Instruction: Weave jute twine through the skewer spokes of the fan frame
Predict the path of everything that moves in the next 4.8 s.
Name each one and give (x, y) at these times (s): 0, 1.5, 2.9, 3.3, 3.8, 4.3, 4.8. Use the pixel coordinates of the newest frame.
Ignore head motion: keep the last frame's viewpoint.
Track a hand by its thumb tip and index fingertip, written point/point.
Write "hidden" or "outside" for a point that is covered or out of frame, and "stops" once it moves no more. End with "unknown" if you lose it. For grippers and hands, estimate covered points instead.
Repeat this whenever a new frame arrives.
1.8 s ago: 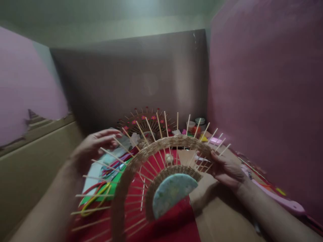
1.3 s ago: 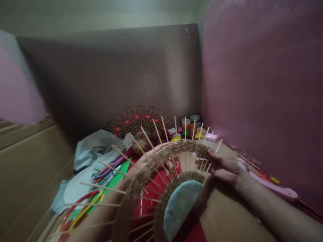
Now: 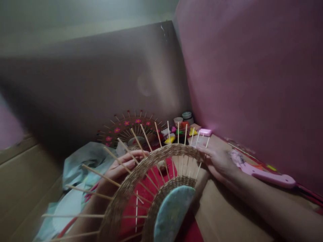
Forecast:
woven skewer fan frame with pale blue hub: (160, 179) (148, 187) (152, 184) (152, 182) (148, 186) stops
jute twine strand: hidden (144, 157) (139, 167) (137, 168) (139, 167) (141, 167) (135, 143)
left hand: (139, 161)/(146, 154) (140, 159)/(141, 158) (133, 174)/(132, 177) (123, 173)/(136, 169) (130, 178)/(137, 172) (133, 179)/(139, 174) (115, 130)/(123, 136)
right hand: (197, 150)/(198, 146) (155, 156)/(153, 159) (159, 151)/(157, 151) (160, 149)/(159, 148) (159, 140)/(156, 132) (154, 154)/(146, 151) (154, 155)/(146, 153)

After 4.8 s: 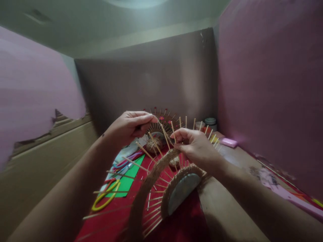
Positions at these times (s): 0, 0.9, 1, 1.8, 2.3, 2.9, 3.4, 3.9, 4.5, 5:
woven skewer fan frame with pale blue hub: (171, 171) (170, 173) (170, 173) (163, 178) (164, 181) (163, 179) (163, 180) (164, 180) (162, 183) (160, 186)
jute twine strand: (165, 132) hidden hidden hidden (159, 158) (143, 147) (143, 148) (141, 156) (152, 170) (152, 172)
left hand: (152, 117)/(156, 124) (156, 176)/(161, 174) (159, 172)/(169, 158) (162, 159)/(167, 159) (157, 159)/(160, 159) (122, 140)/(123, 145) (123, 139)/(125, 145) (118, 149)/(119, 155) (148, 180)/(154, 179) (150, 181)/(154, 184)
right hand: (178, 146)/(172, 142) (177, 145)/(171, 142) (177, 145)/(171, 143) (173, 145)/(165, 146) (167, 154)/(165, 156) (167, 155)/(165, 158) (167, 156)/(162, 158) (167, 155)/(163, 157) (163, 166)/(154, 163) (160, 167)/(156, 168)

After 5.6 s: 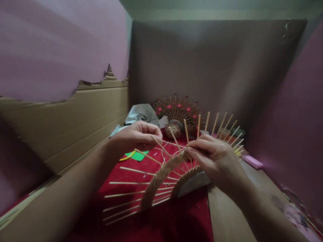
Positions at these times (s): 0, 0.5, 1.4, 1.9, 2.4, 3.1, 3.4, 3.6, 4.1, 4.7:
jute twine strand: (173, 144) (167, 144) hidden hidden hidden (152, 157) (145, 161) (142, 164) (141, 164) (140, 163)
left hand: (161, 141)/(158, 144) (143, 136)/(140, 138) (165, 162)/(176, 157) (167, 163)/(174, 161) (167, 164)/(174, 163) (126, 160)/(128, 167) (110, 177)/(110, 182) (110, 180)/(110, 184) (109, 177)/(110, 183) (105, 176)/(104, 181)
right hand: (189, 148)/(186, 152) (189, 148)/(185, 151) (189, 149)/(186, 150) (189, 148)/(185, 147) (178, 167)/(166, 151) (175, 159)/(168, 157) stops

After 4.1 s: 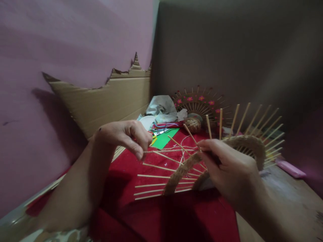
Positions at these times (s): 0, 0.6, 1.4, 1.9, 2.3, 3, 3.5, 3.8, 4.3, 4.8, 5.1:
woven skewer fan frame with pale blue hub: (215, 159) (214, 158) (215, 160) (215, 160) (215, 160) (217, 162) (223, 154) (228, 150) (231, 152) (234, 151) (235, 150)
jute twine strand: (171, 151) (170, 149) (181, 160) (189, 156) (188, 156) (179, 164) (173, 150) (173, 143) (173, 143) (177, 148) (176, 146)
left hand: (142, 158)/(143, 164) (141, 156)/(138, 161) (168, 169)/(154, 163) (173, 177)/(185, 173) (177, 174)/(181, 178) (173, 180)/(174, 182) (161, 150)/(164, 153) (159, 141)/(162, 141) (160, 146)/(163, 143) (165, 153)/(168, 154) (164, 150)/(164, 152)
right hand: (205, 152)/(199, 148) (204, 151)/(198, 148) (202, 152)/(197, 148) (203, 152)/(198, 149) (202, 153)/(197, 147) (188, 171)/(180, 162) (190, 148)/(185, 147) (190, 142)/(186, 143) (192, 142)/(188, 142) (202, 139)/(197, 140) (202, 137)/(197, 136)

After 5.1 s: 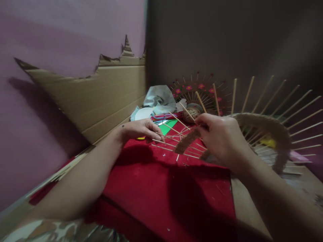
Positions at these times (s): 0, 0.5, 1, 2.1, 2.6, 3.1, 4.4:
woven skewer fan frame with pale blue hub: (234, 138) (235, 137) (239, 137) (242, 136) (241, 136) (244, 136) (233, 123)
left hand: (161, 141)/(161, 143) (158, 138)/(163, 139) (162, 134)/(166, 133) (158, 138)/(163, 141) (174, 152)/(177, 155) (182, 147)/(189, 137) (176, 126)/(168, 133)
right hand: (200, 126)/(195, 125) (203, 125)/(198, 124) (205, 123)/(201, 123) (207, 121)/(202, 121) (206, 122)/(202, 121) (209, 118)/(204, 117) (228, 145)/(228, 145)

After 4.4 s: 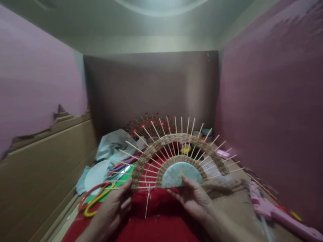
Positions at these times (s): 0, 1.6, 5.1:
woven skewer fan frame with pale blue hub: (179, 156) (178, 157) (161, 147)
right hand: (182, 177)/(183, 176) (179, 181)/(176, 178) (199, 157)/(201, 154)

